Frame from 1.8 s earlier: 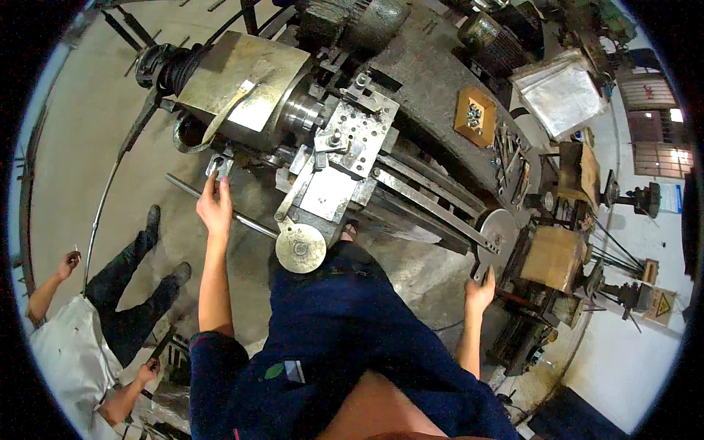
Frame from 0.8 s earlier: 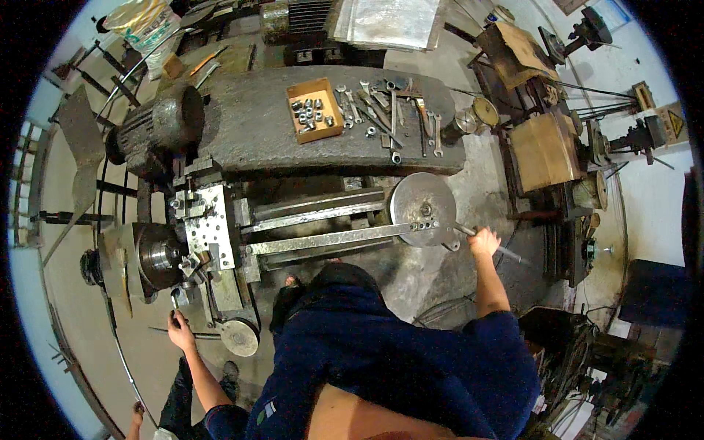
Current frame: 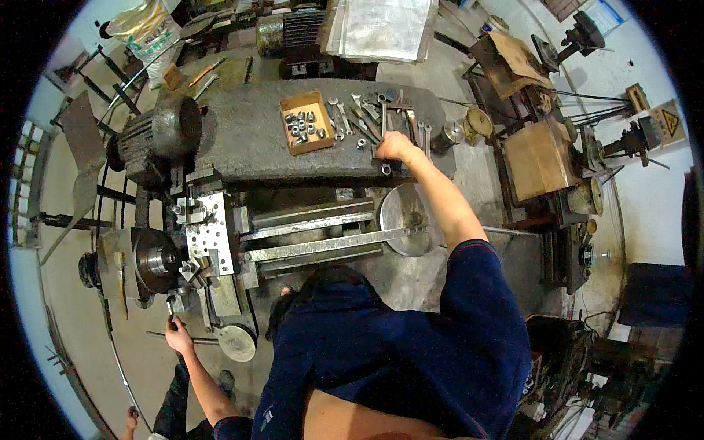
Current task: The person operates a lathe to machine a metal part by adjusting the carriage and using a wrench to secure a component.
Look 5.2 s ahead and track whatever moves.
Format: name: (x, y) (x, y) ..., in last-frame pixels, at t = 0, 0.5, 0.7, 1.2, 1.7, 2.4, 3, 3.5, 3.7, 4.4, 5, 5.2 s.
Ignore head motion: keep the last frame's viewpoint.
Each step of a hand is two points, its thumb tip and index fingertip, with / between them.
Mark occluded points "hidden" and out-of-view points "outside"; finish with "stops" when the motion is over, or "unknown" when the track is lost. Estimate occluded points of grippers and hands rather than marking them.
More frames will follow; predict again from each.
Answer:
long ring wrench: (384, 126) (383, 134) (387, 133) (409, 99) (281, 215) (279, 185) (292, 236) (230, 291) (205, 284) (300, 289) (276, 199) (279, 193)
left hand: (174, 317)/(170, 316) (176, 316)/(174, 317) (175, 317)/(172, 317) (180, 314)/(177, 314) (178, 311)/(174, 301) (180, 312)/(177, 304) (180, 311)/(179, 305) (184, 310)/(183, 305) (184, 311)/(185, 308) (181, 310)/(181, 305) (161, 340)/(160, 337) (168, 321)/(173, 322)
right hand: (380, 152)/(387, 146) (377, 168)/(385, 163) (386, 159)/(391, 155) (402, 131)/(394, 138) (295, 276)/(303, 266) (293, 199)/(291, 189) (301, 299)/(307, 289) (198, 338)/(191, 333) (167, 320)/(159, 313) (256, 348)/(251, 344) (294, 233)/(298, 220) (300, 207)/(299, 196)

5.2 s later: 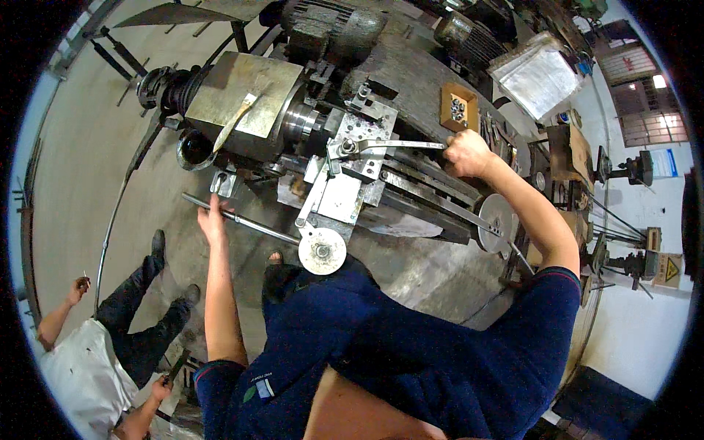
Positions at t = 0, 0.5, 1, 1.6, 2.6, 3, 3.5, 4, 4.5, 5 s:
long ring wrench: (405, 144) (399, 145) (395, 190) (396, 193) (403, 132) (408, 159) (404, 142) (401, 141) (411, 137) (511, 152)
steel lever with small disc: (253, 224) (255, 225) (258, 220) (260, 219) (257, 225) (256, 226) (256, 225) (256, 221) (250, 220) (231, 243)
left hand: (215, 196)/(214, 200) (219, 199)/(212, 198) (222, 193)/(216, 194) (222, 193)/(219, 195) (220, 200)/(213, 198) (220, 199)/(213, 196) (217, 199)/(213, 198) (218, 194)/(213, 196) (218, 196)/(213, 195) (194, 225)/(198, 227)
right hand: (455, 164)/(458, 156) (438, 164)/(446, 157) (412, 232)/(420, 230) (410, 235)/(418, 236) (449, 145)/(455, 139) (449, 194)/(457, 185) (443, 158)/(446, 153) (439, 153)/(446, 147) (442, 151)/(450, 147) (501, 168)/(504, 174)

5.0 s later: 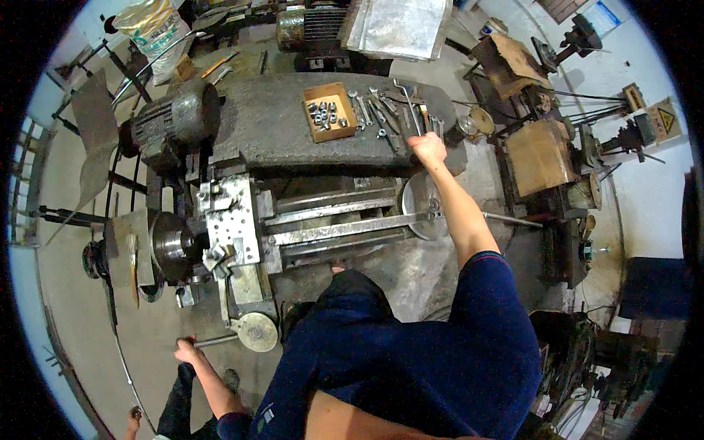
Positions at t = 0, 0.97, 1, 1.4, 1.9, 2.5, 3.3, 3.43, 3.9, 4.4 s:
open-end wrench: (440, 130) (440, 130) (440, 130) (439, 136) (441, 134) (439, 121) (433, 134) (420, 144) (436, 133) (434, 131)
left hand: (181, 338)/(185, 339) (190, 352)/(199, 356) (191, 353)/(199, 357) (160, 321)/(150, 309) (201, 177)/(196, 178) (221, 179)/(223, 188) (218, 185)/(206, 183) (216, 183)/(204, 179) (217, 180)/(210, 187) (218, 184)/(204, 181)
right hand: (412, 140)/(422, 141) (409, 149)/(409, 139) (410, 148)/(410, 138) (435, 155)/(441, 154) (437, 148)/(444, 148) (454, 136)/(441, 132) (438, 148)/(425, 133) (421, 143)/(409, 134) (433, 148)/(439, 141) (428, 153)/(434, 143)

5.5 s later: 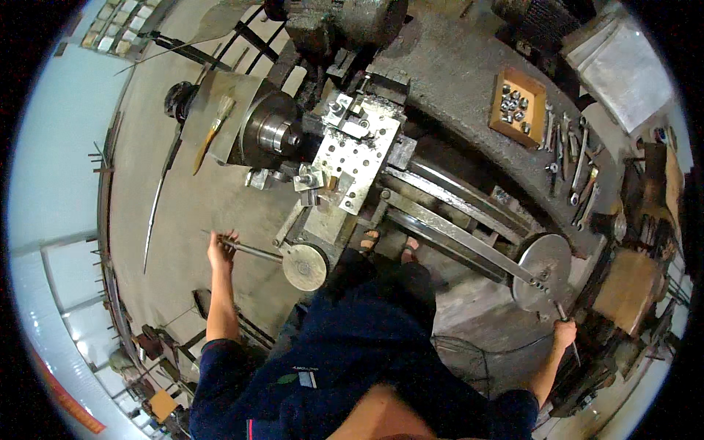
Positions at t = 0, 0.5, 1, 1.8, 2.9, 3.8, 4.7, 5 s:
steel lever with small disc: (253, 251) (254, 236) (245, 240) (242, 240) (243, 238) (263, 235) stops
steel lever with large disc: (569, 332) (541, 341) (524, 350) (514, 353) (573, 327) stops
lathe carriage with perforated tool plate: (356, 152) (360, 148) (340, 153) (331, 151) (326, 147) (359, 150) (353, 151) (351, 153)
left hand: (216, 231)/(224, 231) (229, 197)/(229, 195) (225, 204)/(220, 199) (223, 204)/(220, 199) (222, 206)/(226, 204) (341, 66)/(334, 71) (357, 100)/(337, 93) (359, 99)/(343, 100)
right hand: (560, 323)/(569, 320) (536, 345)/(542, 347) (515, 355)/(525, 357) (501, 361)/(509, 362) (569, 325)/(579, 319) (583, 277)/(586, 262) (574, 298)/(576, 293) (573, 302)/(573, 298)

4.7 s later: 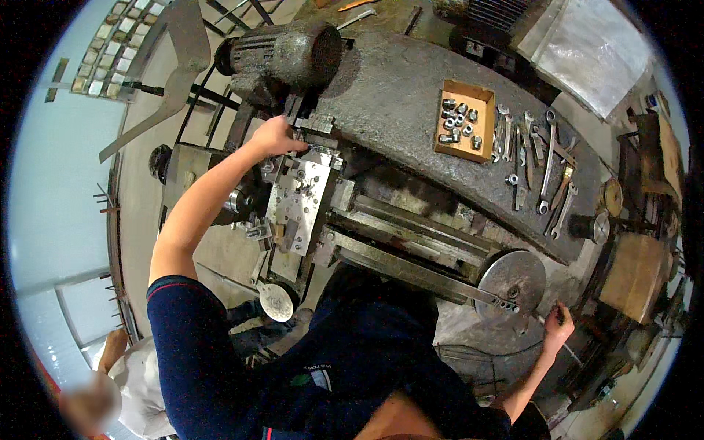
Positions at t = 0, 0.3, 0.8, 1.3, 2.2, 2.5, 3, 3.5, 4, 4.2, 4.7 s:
steel lever with large disc: (559, 339) (559, 338) (558, 339) (555, 341) (521, 368) (517, 367) (516, 365) (510, 369) (507, 372) (506, 370) (569, 332)
left hand: (303, 148)/(286, 143) (305, 147)/(293, 149) (298, 133)/(288, 135) (215, 283)/(222, 286) (213, 246)/(214, 240) (214, 257)/(215, 251) (215, 250)/(213, 242) (216, 249)/(213, 240) (214, 245)/(213, 244) (215, 247)/(213, 238) (210, 243)/(214, 248)
right hand: (558, 309)/(560, 302) (557, 312)/(558, 308) (549, 327)/(556, 314) (549, 336)/(562, 329) (515, 366)/(520, 370) (513, 367)/(512, 371) (506, 364)/(514, 370) (500, 366)/(506, 373) (494, 371)/(504, 373) (496, 370)/(502, 370) (557, 325)/(567, 322)

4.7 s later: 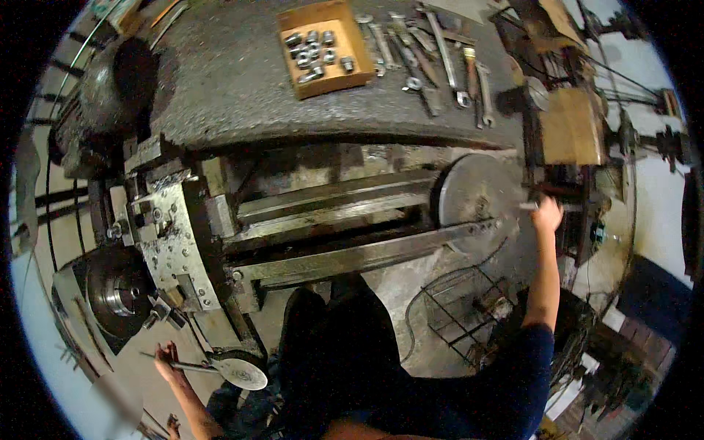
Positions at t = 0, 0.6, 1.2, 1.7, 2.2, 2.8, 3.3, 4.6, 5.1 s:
open-end wrench: (485, 97) (486, 88) (492, 88) (249, 145) (140, 146) (102, 114) (179, 160) (137, 169) (175, 153)
steel lever with small disc: (189, 366) (202, 381) (190, 394) (178, 407) (178, 407) (178, 407) (178, 407) (178, 407) hidden
steel lever with large disc: (550, 207) (569, 235) (569, 235) (569, 235) hidden hidden hidden hidden hidden
lathe carriage with perforated tool plate: (176, 247) (178, 272) stops
left hand: (154, 346)/(160, 350) (175, 390)/(171, 385) (146, 173)/(144, 180) (163, 168)/(169, 181) (127, 172)/(143, 157) (96, 176)/(110, 155) (159, 174)/(162, 175) (161, 174)/(154, 170) (153, 184)/(147, 177)
right hand: (533, 207)/(540, 199) (483, 113)/(486, 107) (508, 92)/(492, 88) (307, 188)/(270, 178) (204, 193)/(165, 196) (83, 281)/(63, 165) (215, 177)/(208, 165) (146, 177)/(148, 153) (201, 170)/(203, 160)

